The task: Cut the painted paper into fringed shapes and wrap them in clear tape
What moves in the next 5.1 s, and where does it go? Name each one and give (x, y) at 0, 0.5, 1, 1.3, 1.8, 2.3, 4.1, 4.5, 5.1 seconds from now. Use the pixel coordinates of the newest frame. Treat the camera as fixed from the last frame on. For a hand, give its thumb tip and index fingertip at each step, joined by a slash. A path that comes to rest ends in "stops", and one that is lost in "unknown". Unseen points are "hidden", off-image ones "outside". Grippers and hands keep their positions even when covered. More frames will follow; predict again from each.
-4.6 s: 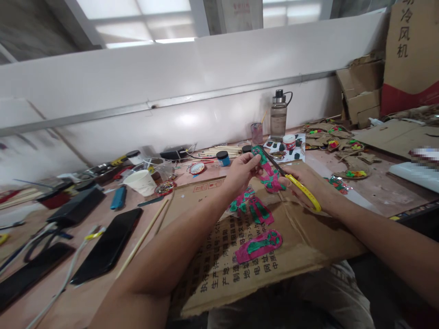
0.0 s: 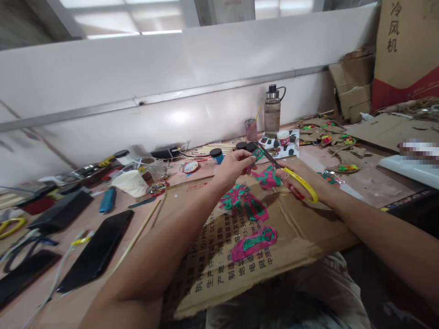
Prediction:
scissors with red and yellow handles: hidden hidden (285, 165) (286, 165) (303, 191) (307, 203) (308, 203) (308, 203) (311, 175)
small green and pink paper piece: (257, 154) (257, 153) (253, 148) (250, 148) (250, 155) (252, 162) (254, 171) stops
left hand: (261, 158)/(253, 163) (261, 158)/(255, 162) (252, 155)/(242, 152) (247, 155)/(238, 154) (247, 160)/(238, 159) (250, 161)/(242, 161) (255, 162)/(248, 163) (255, 162)/(248, 163) (259, 164)/(256, 161)

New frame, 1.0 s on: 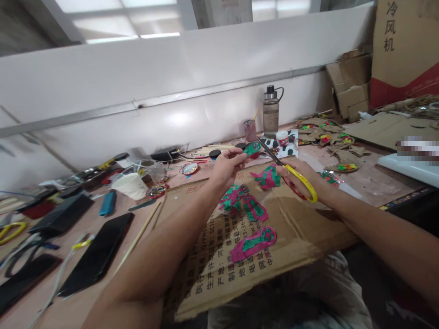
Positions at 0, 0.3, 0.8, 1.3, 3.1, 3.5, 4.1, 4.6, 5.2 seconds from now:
scissors with red and yellow handles: (284, 165) (285, 166) (302, 191) (306, 203) (307, 203) (307, 203) (310, 175) (270, 160) (273, 166)
small green and pink paper piece: (252, 149) (249, 149) (249, 156) (251, 163) (254, 171) (252, 171) (252, 174) (249, 169) (251, 173)
left hand: (250, 156)/(240, 153) (246, 156)/(237, 155) (246, 161)/(237, 160) (249, 162)/(241, 162) (254, 163)/(247, 164) (253, 163)/(247, 164) (258, 164)/(255, 162) (254, 159)/(250, 156) (259, 165)/(255, 162)
right hand: (275, 170)/(284, 179) (276, 170)/(284, 179) (304, 205)/(296, 192) (321, 210)/(307, 201) unknown

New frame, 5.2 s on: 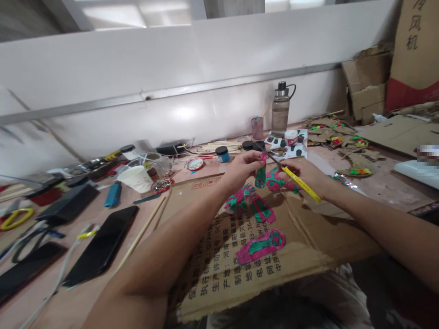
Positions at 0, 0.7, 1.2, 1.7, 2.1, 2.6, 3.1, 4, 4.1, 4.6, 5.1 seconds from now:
scissors with red and yellow handles: (283, 167) (314, 194) (334, 218) (327, 218) (320, 217) stops
small green and pink paper piece: (261, 173) (273, 195) (266, 192) (269, 187) (268, 184) (271, 186) (277, 190) (279, 180) (280, 181) hidden hidden
oblong pink paper piece with green center: (261, 246) (261, 246) (261, 246) (261, 246) (261, 246) (261, 246) (261, 246) (261, 246) (261, 246) (261, 246) (266, 271)
left hand: (270, 165)/(264, 162) (287, 192)/(284, 190) (275, 186)/(273, 183) (275, 177)/(270, 174) (273, 175)/(268, 173) (276, 178)/(271, 176) (280, 184)/(279, 181) (278, 173)/(275, 173) (277, 173)/(276, 171) (254, 173)/(254, 170) (232, 172)/(233, 173)
right hand: (275, 176)/(275, 174) (309, 205)/(301, 196) (341, 232)/(323, 219) unknown

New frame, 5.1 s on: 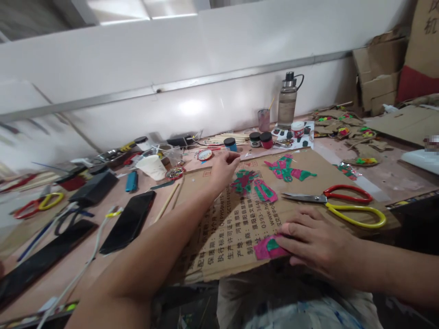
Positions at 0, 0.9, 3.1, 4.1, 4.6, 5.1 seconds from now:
scissors with red and yellow handles: (324, 199) (324, 199) hidden (262, 155) (251, 162) (253, 147)
fringed pink and green paper on clear film: (252, 186) (254, 187) (258, 182) (254, 182) (253, 183) (239, 176)
left hand: (241, 160)/(242, 161) (251, 179)/(244, 168) (250, 176)/(245, 166) (255, 180)/(244, 162) (256, 176)/(243, 165) (236, 157)/(239, 158)
right hand: (290, 257)/(274, 248) (306, 182)/(299, 178) unknown

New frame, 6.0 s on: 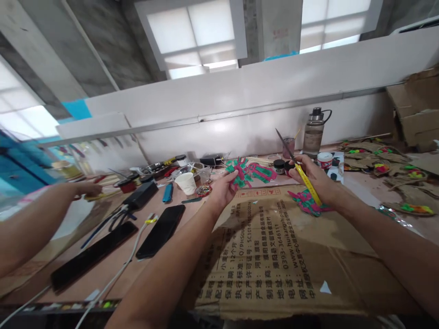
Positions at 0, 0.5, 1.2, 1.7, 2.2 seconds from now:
scissors with red and yellow handles: (296, 164) (296, 166) (290, 174) stops
fringed pink and green paper on clear film: (250, 173) (244, 151) (247, 167) stops
left hand: (241, 171)/(234, 171) (233, 150)/(228, 152) (239, 169)/(236, 167) (242, 169)/(237, 169) (239, 168)/(233, 170)
right hand: (286, 174)/(288, 167) (286, 171)/(291, 173) (281, 176)/(285, 182) (280, 178)/(287, 183) (281, 178)/(282, 184)

